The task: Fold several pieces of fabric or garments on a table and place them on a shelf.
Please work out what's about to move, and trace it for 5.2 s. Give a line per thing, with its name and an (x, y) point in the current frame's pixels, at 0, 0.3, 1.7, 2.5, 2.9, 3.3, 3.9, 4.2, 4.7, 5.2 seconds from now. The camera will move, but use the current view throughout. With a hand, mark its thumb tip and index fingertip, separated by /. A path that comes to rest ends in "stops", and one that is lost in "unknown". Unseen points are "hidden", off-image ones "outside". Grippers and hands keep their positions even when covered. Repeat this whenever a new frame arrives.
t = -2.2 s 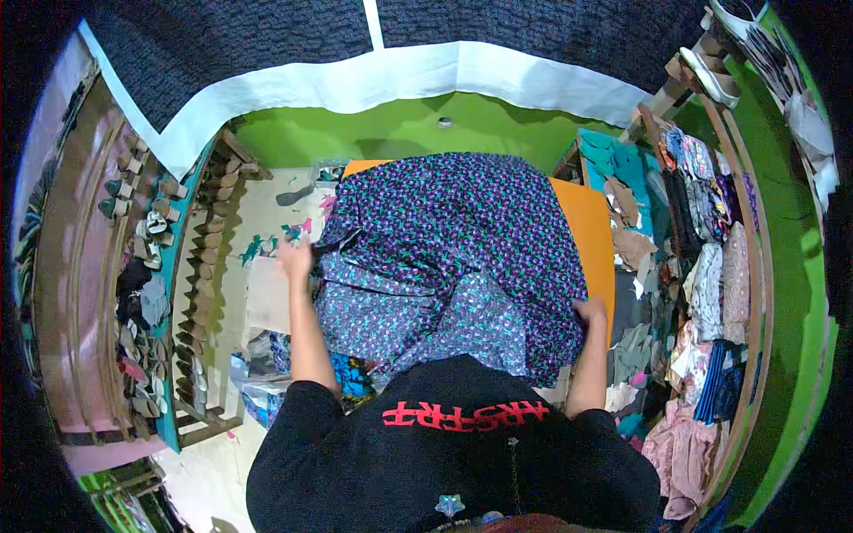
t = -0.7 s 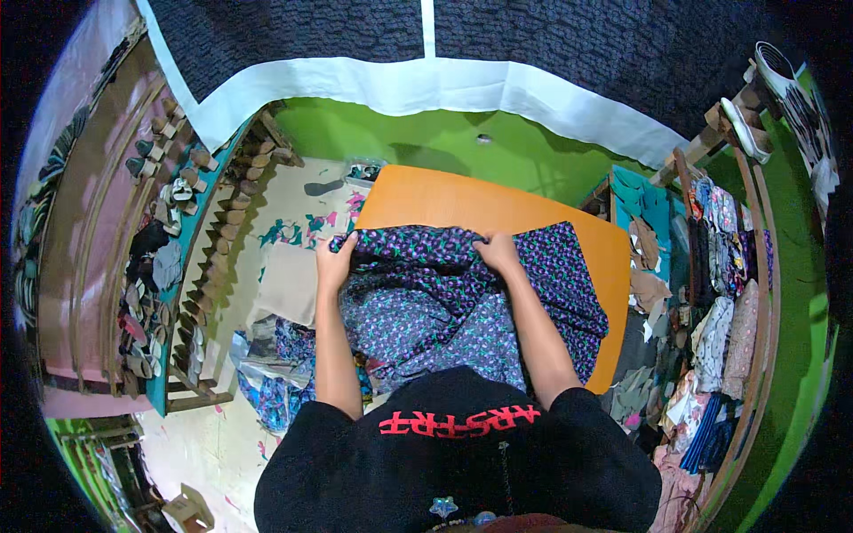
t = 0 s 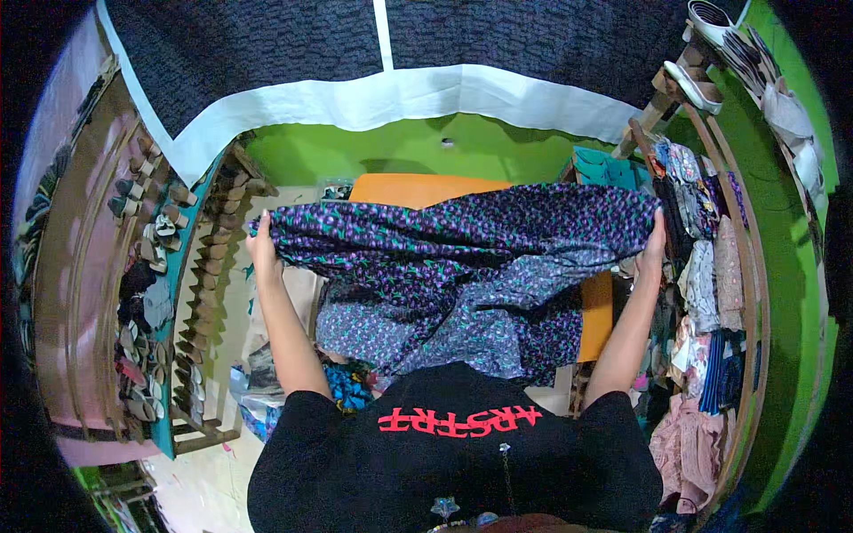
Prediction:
navy fabric with small purple and green floral print: (453, 273) (454, 289) (495, 132) (449, 277) (436, 280) (440, 277) (453, 272) (453, 276) (451, 276) (446, 238)
left hand: (271, 213)/(275, 215) (386, 274)/(352, 254) (257, 101)/(249, 92) (225, 291)/(230, 277) (251, 192)/(267, 182) (440, 239)/(448, 237) (449, 223)/(453, 211) (469, 248)/(478, 232) (447, 238)/(444, 224) (456, 341)/(445, 304)
right hand: (649, 213)/(638, 209) (546, 275)/(567, 254) (683, 186)/(693, 197) (642, 346)/(642, 337) (650, 243)/(639, 220) (481, 247)/(466, 230) (470, 247)/(480, 231) (472, 245)/(486, 230) (477, 230)/(474, 214) (542, 169)/(545, 147)

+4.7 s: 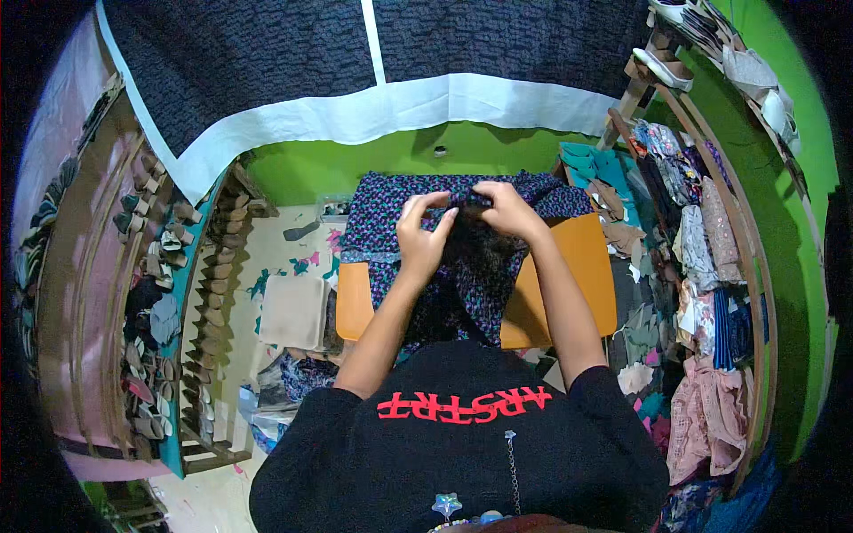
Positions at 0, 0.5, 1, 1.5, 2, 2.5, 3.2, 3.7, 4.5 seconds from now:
navy fabric with small purple and green floral print: (456, 251) (447, 223) (442, 218) (454, 207) (511, 35) (501, 68) (482, 81) (479, 111) (452, 272)
left hand: (449, 213)/(446, 200) (466, 323)/(452, 292) (405, 287)/(402, 289) (364, 183)/(362, 183) outside outside (344, 10)/(343, 15) (280, 134)/(285, 142) (339, 367)/(338, 359)
right hand: (476, 209)/(472, 195) (528, 151)/(529, 132) (553, 213)/(564, 179) (546, 201)/(539, 207) (601, 60)/(610, 51) (625, 98)/(626, 91) (602, 66)/(609, 71) (620, 159)/(624, 142) (531, 364)/(541, 340)

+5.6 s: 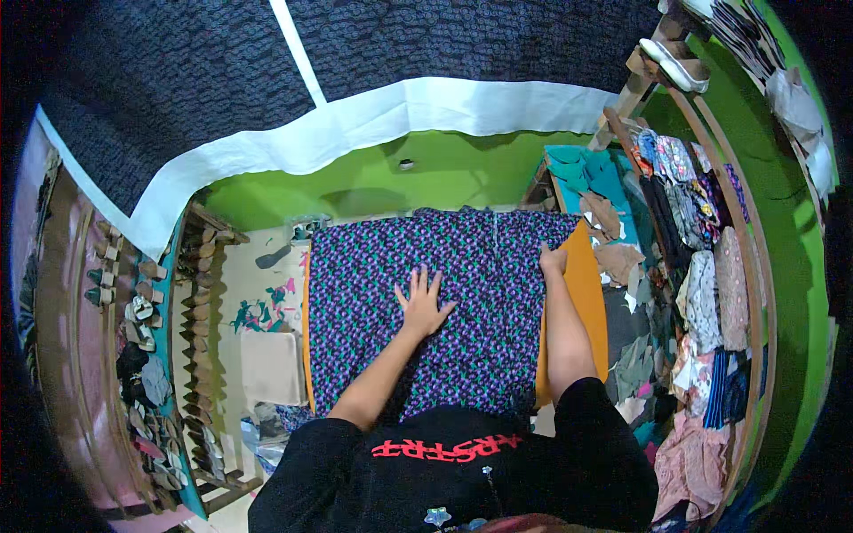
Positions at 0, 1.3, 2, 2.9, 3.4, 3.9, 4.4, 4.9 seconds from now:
navy fabric with small purple and green floral print: (429, 309) (431, 302) (412, 330) (410, 345) (409, 360) (408, 371) (438, 421) (446, 413)
left hand: (454, 305)/(437, 275) (414, 218)/(409, 222) (398, 335)/(396, 324) (359, 409)/(320, 403) (335, 417)/(328, 409) (318, 425)/(318, 419) (297, 480)/(303, 476) (266, 406)/(289, 386)
right hand: (542, 243)/(557, 256) (502, 299)/(518, 285) (494, 360)/(508, 342) (465, 423)/(482, 414) (515, 418)/(516, 398) (512, 396)/(500, 390) (529, 444)/(528, 438) (549, 413)/(552, 384)

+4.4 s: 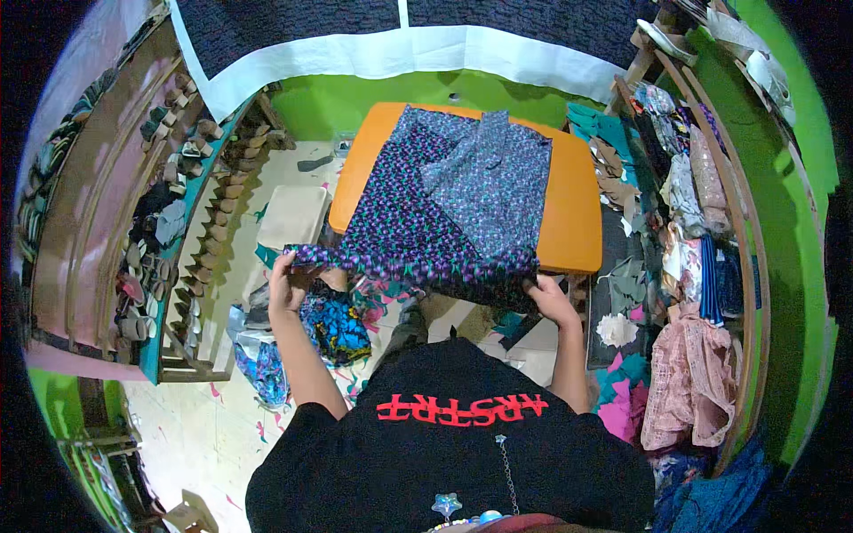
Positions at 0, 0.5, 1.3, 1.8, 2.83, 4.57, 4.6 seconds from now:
navy fabric with small purple and green floral print: (446, 211) (459, 178) (472, 167) (466, 165) (467, 77) (459, 145) (460, 142)
left hand: (292, 255)/(299, 253) (318, 136)/(342, 132) (445, 162)/(435, 144) (423, 151)/(403, 137) (376, 80)/(383, 77) (418, 137)/(404, 125) (428, 136)/(414, 121)
right hand: (524, 291)/(522, 291) (544, 221)/(547, 208) (539, 169)/(551, 166) (543, 150)/(561, 157) (553, 121)/(556, 109) (514, 147)/(532, 136) (509, 144)/(527, 129)

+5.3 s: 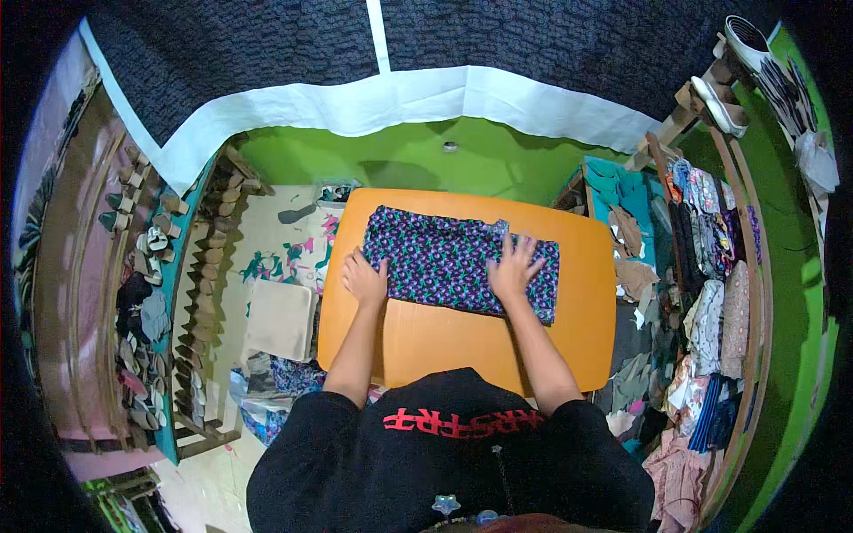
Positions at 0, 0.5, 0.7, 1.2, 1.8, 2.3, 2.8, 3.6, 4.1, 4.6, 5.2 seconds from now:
navy fabric with small purple and green floral print: (457, 264) (457, 267) (482, 270) (484, 274) (482, 273) (477, 268) (489, 269) (510, 267) (659, 164) (700, 147) (692, 142)
left hand: (385, 263)/(356, 252) (394, 279)/(394, 271) (445, 287)/(445, 274) (455, 287)/(453, 252) (442, 274)/(419, 266) (479, 274)/(470, 269) (499, 305)/(485, 270) (494, 287)/(498, 268) (636, 162)/(644, 170) (693, 155)/(683, 143) (678, 142)/(681, 146)
right hand: (493, 263)/(512, 237) (414, 278)/(423, 246) (441, 253)/(435, 247) (462, 259)/(481, 241) (454, 289)/(470, 257) (490, 267)/(475, 270) (493, 292)/(520, 269) (529, 288)/(534, 279) (675, 188)/(667, 179) (712, 164)/(712, 165) (688, 150)/(703, 154)

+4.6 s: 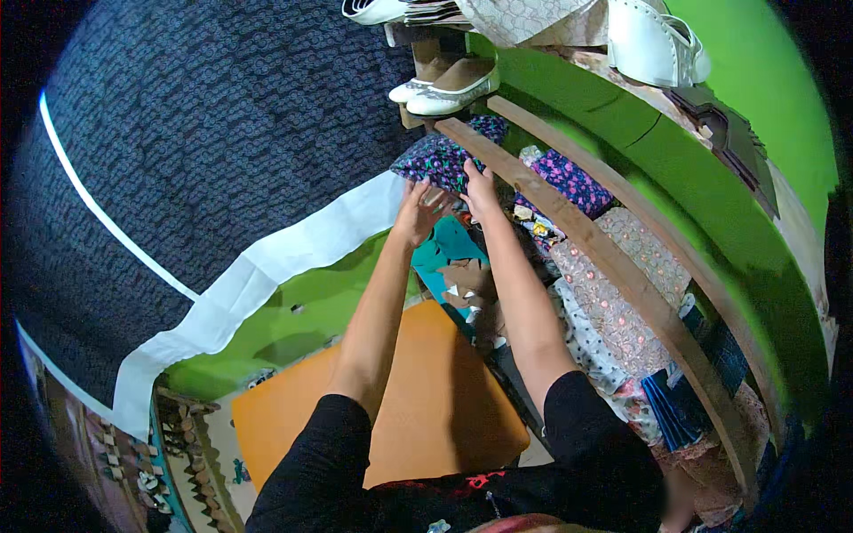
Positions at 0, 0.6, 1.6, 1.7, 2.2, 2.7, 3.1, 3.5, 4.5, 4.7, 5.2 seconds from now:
navy fabric with small purple and green floral print: (446, 155) (442, 154) (467, 161) (472, 155) (481, 157) (475, 165) (485, 168) (485, 168) hidden hidden hidden
left hand: (425, 182)/(423, 173) (419, 176)/(430, 174) (445, 162)/(416, 156) (450, 158)/(423, 150) (470, 163)/(448, 150) (460, 176)/(428, 176) (396, 327)/(396, 323) (312, 475)/(310, 469) outside outside outside
right hand: (466, 160)/(477, 154) (438, 170)/(464, 152) (503, 156)/(495, 161) (506, 153)/(497, 157) (479, 170)/(485, 169) (452, 304)/(464, 293) (436, 354)/(435, 351) (381, 463)/(376, 460) outside outside (345, 531)/(333, 524)

